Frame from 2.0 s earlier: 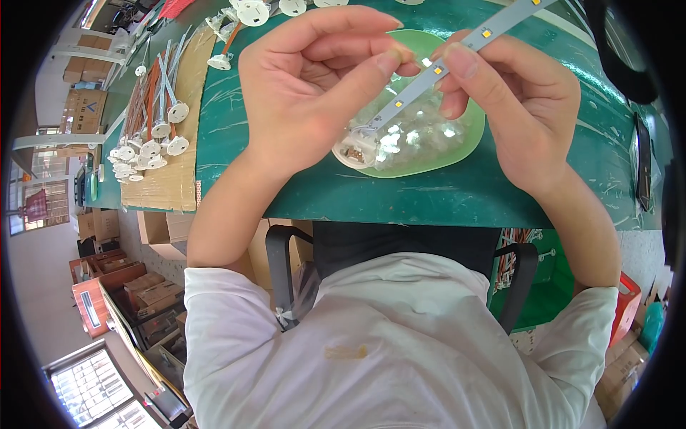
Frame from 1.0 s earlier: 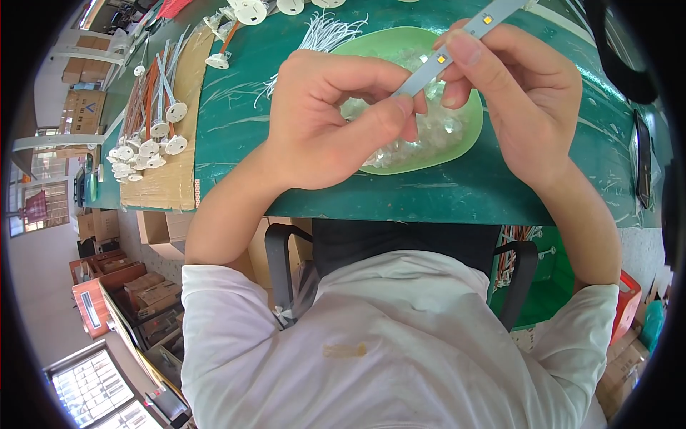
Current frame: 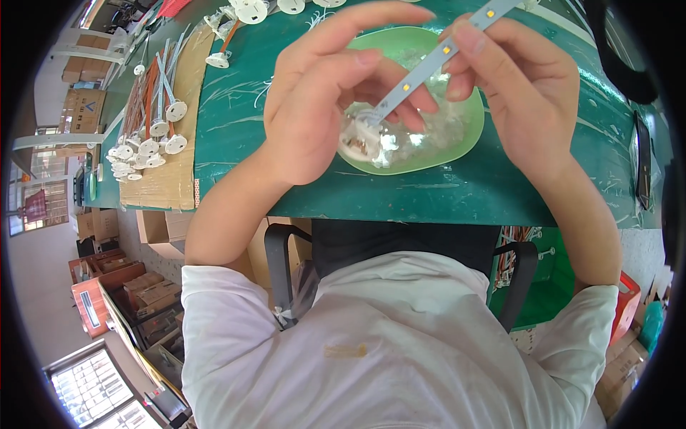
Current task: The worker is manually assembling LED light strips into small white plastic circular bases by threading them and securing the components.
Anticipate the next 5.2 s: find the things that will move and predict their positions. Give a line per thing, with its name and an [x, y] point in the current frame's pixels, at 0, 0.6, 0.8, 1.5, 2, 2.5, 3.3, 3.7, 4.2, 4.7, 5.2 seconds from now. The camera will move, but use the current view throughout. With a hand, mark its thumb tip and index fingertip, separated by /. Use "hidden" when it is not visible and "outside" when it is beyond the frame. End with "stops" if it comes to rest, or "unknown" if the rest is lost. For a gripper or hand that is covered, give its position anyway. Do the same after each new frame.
LED strip with round white base: [431, 65] [437, 47] [439, 46] [454, 47] outside [248, 29] [248, 23] [251, 21] [254, 22] [245, 25] [253, 27]
left hand: [368, 38]/[422, 45] [321, 27]/[372, 15] [354, 25]/[393, 26] [428, 145]/[456, 93] [315, 12]/outside [391, 71]/[388, 4] [395, 69]/[386, 9] [387, 73]/[389, 12] [405, 107]/[407, 37] [388, 82]/[388, 13] [365, 71]/outside
right hand: [470, 35]/[454, 50] [484, 25]/[457, 25] [487, 21]/[458, 22] outside/[461, 9] [438, 73]/[430, 48] [442, 78]/[434, 69] [430, 67]/[421, 58] [432, 60]/[430, 54] [448, 20]/[430, 17] [429, 62]/[420, 57] [426, 79]/[421, 65]

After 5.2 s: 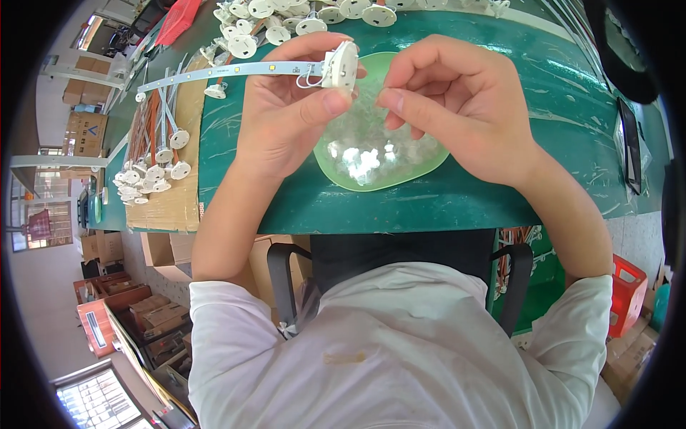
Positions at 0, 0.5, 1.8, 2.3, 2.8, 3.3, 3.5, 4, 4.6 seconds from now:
LED strip with round white base: [247, 69] [257, 79] [272, 83] [275, 82] [270, 87] [265, 77] [269, 77] [232, 69] [274, 56]
small clear plastic piece: [376, 105] [373, 86] [385, 95] hidden hidden hidden hidden hidden hidden
left hand: [342, 103]/[341, 35] [354, 107]/[352, 30] [359, 108]/[352, 52] [361, 107]/[352, 47] [373, 105]/[364, 56] [364, 93]/[356, 50] [371, 97]/[364, 53] [388, 100]/[382, 51] [412, 154]/[414, 122]
right hand: [396, 104]/[391, 91] [400, 97]/[391, 80] [409, 90]/[405, 88] [405, 83]/[401, 77] [405, 86]/[404, 83] [405, 83]/[399, 77] [407, 84]/[400, 79] [421, 84]/[413, 69] [395, 113]/[381, 90]

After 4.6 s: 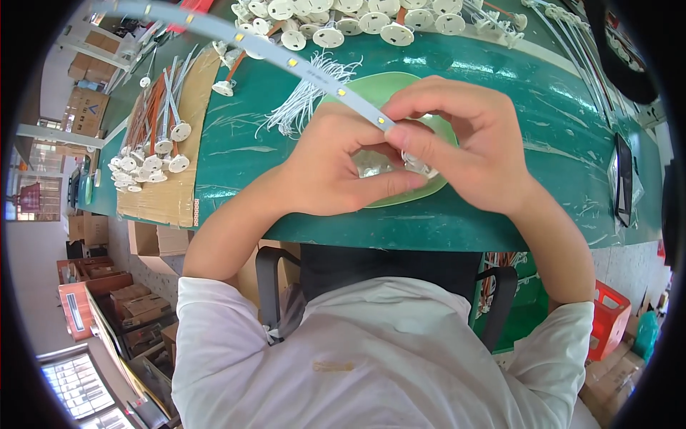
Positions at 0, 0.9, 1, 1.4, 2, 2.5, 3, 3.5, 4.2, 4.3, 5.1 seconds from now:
LED strip with round white base: [293, 62] [333, 67] [332, 66] [381, 68] [379, 70] [383, 76] [386, 72] [383, 69] [360, 23] outside hidden
left hand: [415, 175]/[421, 145] [413, 190]/[435, 154] [412, 190]/[434, 154] [400, 199]/[420, 85] [405, 202]/[415, 65] [403, 206]/[417, 66] [392, 212]/[412, 67] [391, 214]/[407, 62] [387, 177]/[394, 35] [349, 130]/[348, 6] [144, 164]/[135, 138]
right hand: [405, 135]/[394, 111] [423, 95]/[411, 92] [424, 93]/[409, 89] [419, 91]/[382, 88] [424, 88]/[390, 102] [421, 117]/[404, 130] [424, 135]/[412, 137] [423, 108]/[417, 110] [502, 29]/[487, 35] [502, 34]/[487, 42] [446, 88]/[446, 90]

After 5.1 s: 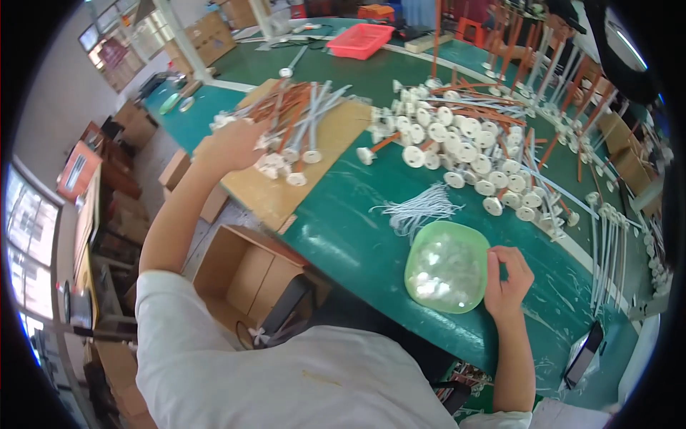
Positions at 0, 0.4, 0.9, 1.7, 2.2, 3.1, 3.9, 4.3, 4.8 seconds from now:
LED strip with round white base: hidden hidden hidden [487, 111] [459, 285] [443, 339] [426, 341] [429, 347] [423, 338]
left hand: [262, 152]/[268, 125] [332, 234]/[329, 235] [345, 233]/[337, 236] [344, 222]/[339, 225] [385, 332]/[416, 320] [380, 381]/[409, 355] [374, 383]/[400, 354] [375, 386]/[401, 362] [370, 376]/[399, 356]
right hand: [496, 254]/[496, 255] [513, 251]/[514, 244] [518, 177]/[518, 175] [460, 126]/[452, 113] [429, 327]/[420, 312] [406, 373]/[408, 369] [399, 381]/[402, 376] [400, 380]/[402, 378] [417, 381]/[416, 379]

